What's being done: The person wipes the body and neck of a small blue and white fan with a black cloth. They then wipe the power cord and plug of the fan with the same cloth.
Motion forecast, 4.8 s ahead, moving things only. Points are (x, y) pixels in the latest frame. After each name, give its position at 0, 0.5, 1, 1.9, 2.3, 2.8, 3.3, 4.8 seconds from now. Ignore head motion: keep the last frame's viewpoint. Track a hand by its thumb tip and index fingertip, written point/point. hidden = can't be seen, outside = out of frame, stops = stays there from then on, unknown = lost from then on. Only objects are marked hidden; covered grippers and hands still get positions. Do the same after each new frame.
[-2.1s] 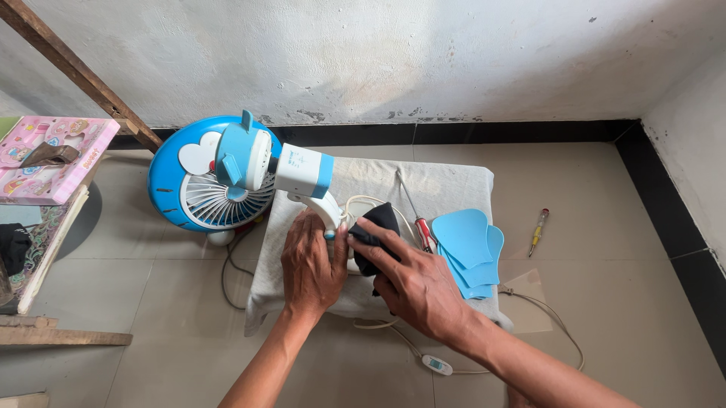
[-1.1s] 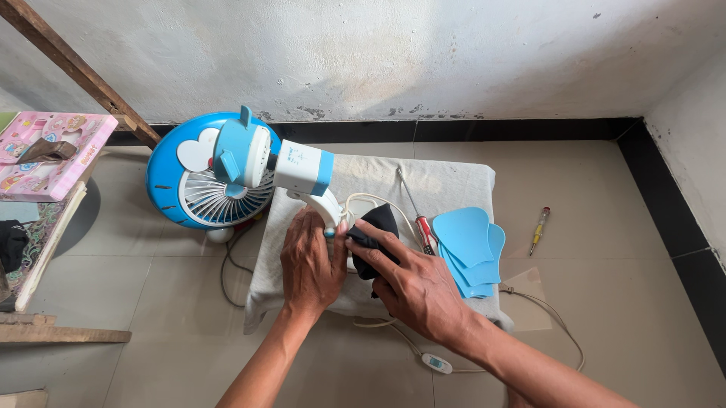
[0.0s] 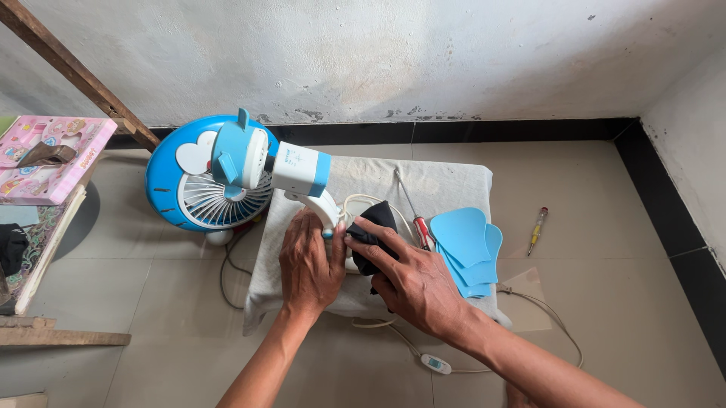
black cloth: (372, 233) (372, 233) (373, 228) (374, 225) (374, 214) (371, 228) (373, 221) (374, 216)
right hand: (383, 281)/(350, 240) (380, 278)/(349, 240) (385, 274)/(350, 232) (385, 273)/(352, 230) (386, 258)/(355, 217) (380, 278)/(349, 232) (384, 267)/(351, 225) (385, 261)/(356, 221)

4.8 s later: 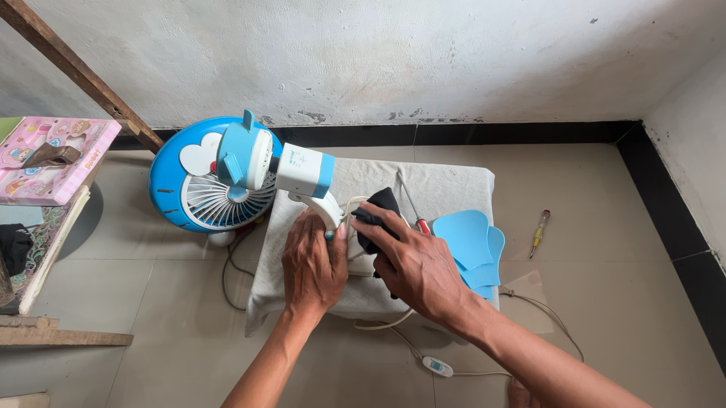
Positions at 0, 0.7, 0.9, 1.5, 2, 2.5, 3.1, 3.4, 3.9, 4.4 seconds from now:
black cloth: (377, 216) (373, 231) (373, 231) (375, 220) (376, 225) (374, 222) (378, 212) (372, 232) (375, 218) (382, 215)
left hand: (341, 228)/(331, 218) (339, 228)/(331, 219) (340, 226)/(331, 219) (338, 227)/(331, 216) (338, 226)/(332, 214) (337, 227)/(330, 218) (339, 228)/(329, 218) (340, 228)/(332, 214) (341, 225)/(324, 189) (327, 192)/(326, 185)
right hand: (387, 261)/(359, 221) (380, 279)/(351, 232) (382, 278)/(351, 234) (382, 269)/(355, 224) (386, 273)/(356, 232) (382, 269)/(351, 228) (390, 256)/(360, 216) (381, 281)/(350, 238) (388, 265)/(357, 225) (394, 258)/(362, 220)

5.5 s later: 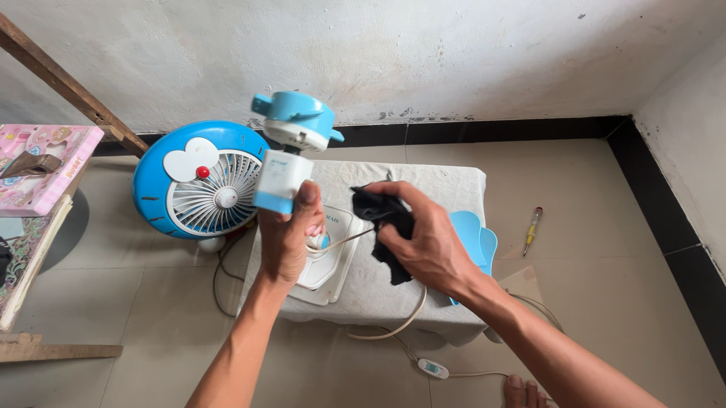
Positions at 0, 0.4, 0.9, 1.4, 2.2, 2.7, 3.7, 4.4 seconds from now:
black cloth: (386, 224) (358, 239) (359, 256) (366, 258) (505, 304) (472, 299) (511, 309) (489, 309)
small blue and white bladeless fan: (284, 187) (296, 176) (300, 174) (302, 177) (306, 180) (302, 185) stops
white power cord with switch and plug: (403, 325) (397, 332) (422, 349) (424, 347) (419, 276) (396, 266) (379, 278) (424, 276)
left hand: (313, 189)/(311, 203) (325, 180)/(324, 189) (333, 176)/(330, 196) (338, 175)/(336, 199) (344, 176)/(340, 198) (307, 236)/(246, 204) (290, 276)/(261, 297) (427, 293)/(385, 308)
right hand: (384, 231)/(373, 196) (363, 254)/(341, 217) (367, 272)/(340, 232) (357, 267)/(367, 243) (471, 317)/(480, 309) (445, 304)/(461, 265) (477, 325)/(489, 318) (458, 326)/(446, 306)

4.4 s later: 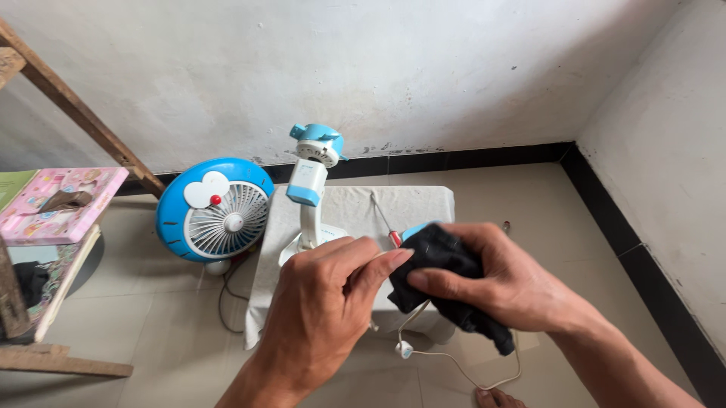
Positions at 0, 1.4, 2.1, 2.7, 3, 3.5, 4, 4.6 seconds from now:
black cloth: (442, 270) (423, 252) (430, 254) (422, 262) (412, 259) (417, 255) (418, 262) (457, 221)
white power cord with switch and plug: (397, 254) (367, 222) (383, 232) (383, 239) (382, 234) (374, 242) (376, 254) (366, 227)
left hand: (395, 258)/(367, 275) (339, 194)/(328, 206) (413, 232)/(382, 243) (377, 200)/(373, 224) (368, 191)/(373, 218) (382, 249)/(358, 253) (389, 274)/(353, 275) (367, 213)/(347, 239)
right hand: (418, 279)/(413, 274) (400, 257)/(402, 263) (403, 258)/(406, 261) (409, 265)/(407, 232) (383, 264)/(379, 244) (383, 263)/(382, 239) (386, 274)/(383, 236) (438, 216)/(435, 206)

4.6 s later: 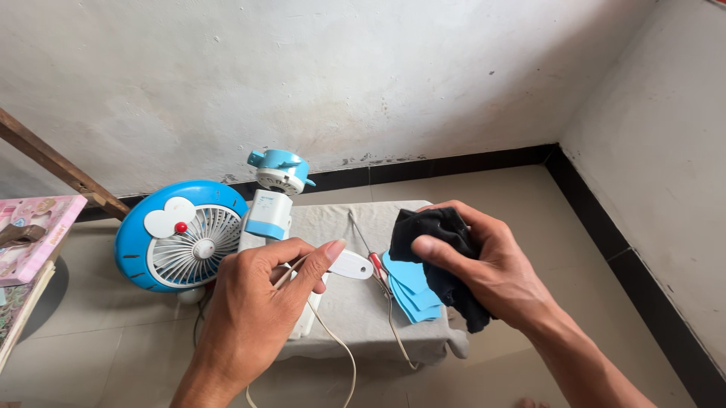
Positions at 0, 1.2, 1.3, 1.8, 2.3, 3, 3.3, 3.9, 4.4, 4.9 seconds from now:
black cloth: (440, 247) (405, 296) (408, 295) (410, 312) (422, 313) (398, 310) (403, 296) (409, 287) (410, 299) (438, 296)
white power cord with switch and plug: (340, 263) (351, 253) (358, 251) (352, 256) (358, 250) (324, 252) (343, 240) (361, 249) (341, 266) (352, 259)
left hand: (339, 249)/(321, 276) (338, 259)/(346, 255) (346, 256)/(354, 255) (340, 251)/(346, 261) (327, 234)/(327, 249) (285, 218)/(296, 224) (312, 241)/(313, 239) (339, 249)/(326, 223) (369, 269)/(347, 279) (317, 240)/(309, 277)
right hand: (419, 244)/(416, 230) (391, 282)/(379, 278) (396, 278)/(381, 262) (396, 297)/(386, 290) (401, 309)/(389, 307) (375, 294)/(370, 298) (390, 278)/(384, 284) (396, 270)/(388, 271) (390, 287)/(382, 288) (414, 281)/(408, 280)

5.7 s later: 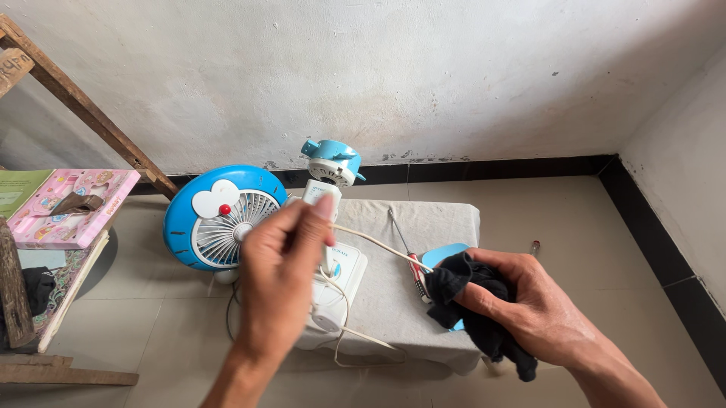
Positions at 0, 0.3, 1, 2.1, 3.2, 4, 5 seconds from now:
black cloth: (476, 301) (488, 299) (489, 287) (464, 280) (436, 309) (428, 305) (427, 303)
white power cord with switch and plug: (380, 244) (391, 242) (390, 251) (396, 236) (401, 254) (392, 247) (398, 263)
left hand: (323, 206)/(328, 251) (338, 226)/(333, 267) (344, 231)/(335, 264) (385, 266)/(406, 275) (407, 269)/(396, 250) (400, 258)/(398, 246) (387, 271)/(396, 245)
right hand: (456, 283)/(451, 284) (466, 285)/(458, 275) (465, 277)/(460, 262) (467, 258)/(450, 251) (424, 303)/(408, 282) (409, 296)/(399, 279) (408, 292)/(401, 285)

